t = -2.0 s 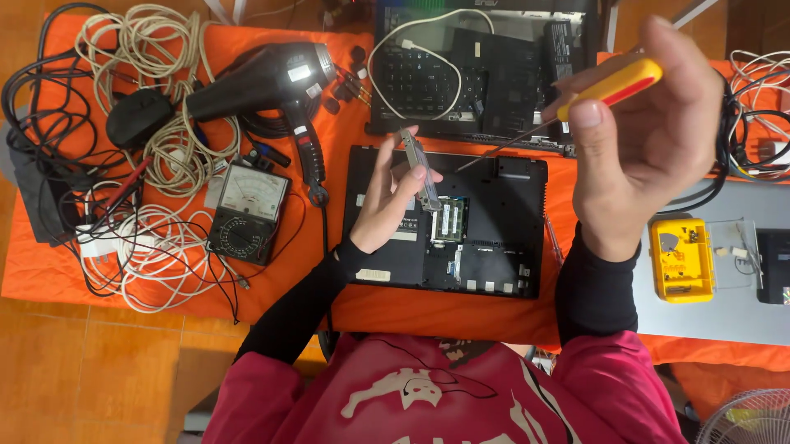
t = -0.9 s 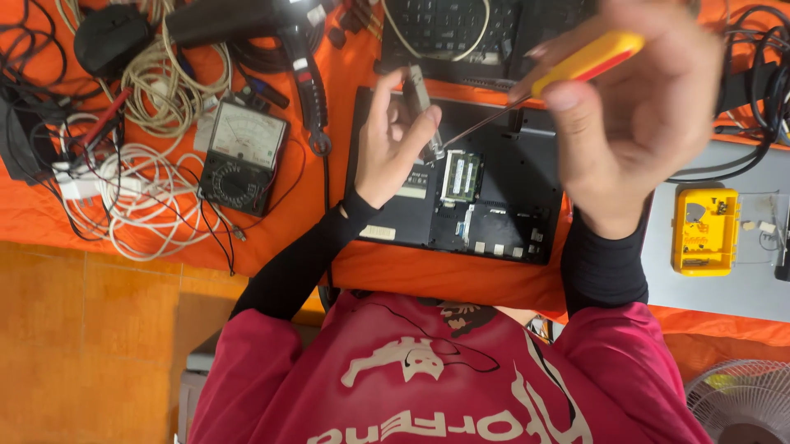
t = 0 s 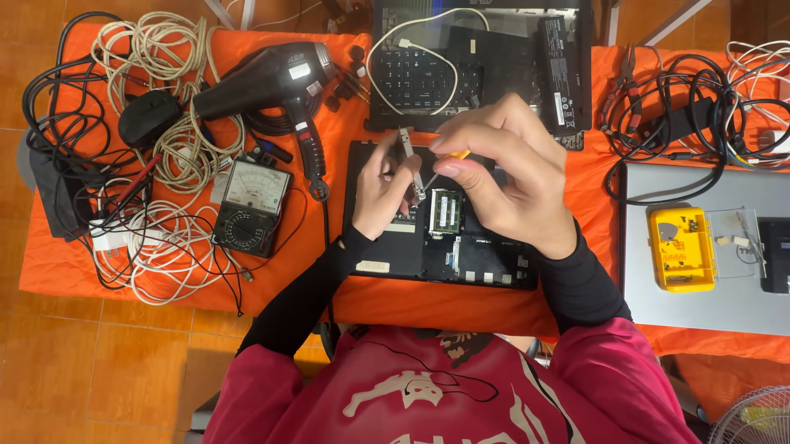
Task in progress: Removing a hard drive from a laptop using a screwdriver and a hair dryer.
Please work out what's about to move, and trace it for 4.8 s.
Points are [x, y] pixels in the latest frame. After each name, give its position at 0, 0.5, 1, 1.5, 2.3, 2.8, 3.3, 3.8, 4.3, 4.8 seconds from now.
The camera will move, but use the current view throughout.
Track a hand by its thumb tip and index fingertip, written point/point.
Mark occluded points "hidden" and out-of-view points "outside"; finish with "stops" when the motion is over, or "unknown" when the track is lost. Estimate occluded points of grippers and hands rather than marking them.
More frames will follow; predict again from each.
yellow and red handled screwdriver: [453, 157] [449, 164] [443, 170] [450, 169] [463, 161] [453, 174] [461, 171] [461, 172] [463, 162] [469, 161]
right hand: [436, 161]/[443, 141] [449, 157]/[443, 147] [435, 180]/[434, 154] [436, 182]/[438, 152] [449, 172]/[447, 139] [446, 189]/[444, 156] [447, 186]/[454, 149] [451, 190]/[457, 149] [450, 177]/[463, 140] [465, 164]/[470, 120]

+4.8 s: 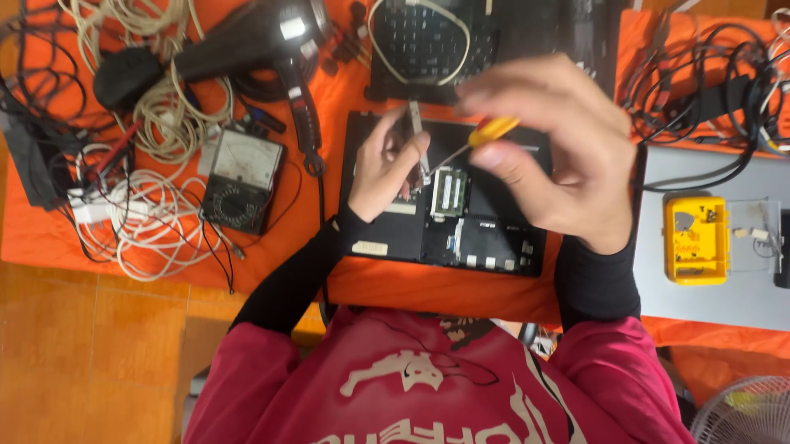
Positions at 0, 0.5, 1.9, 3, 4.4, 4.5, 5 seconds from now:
right hand: [475, 140]/[484, 90] [481, 139]/[479, 91] [473, 139]/[473, 95] [473, 145]/[475, 101] [478, 144]/[473, 95] [476, 155]/[477, 105] [477, 152]/[474, 103]

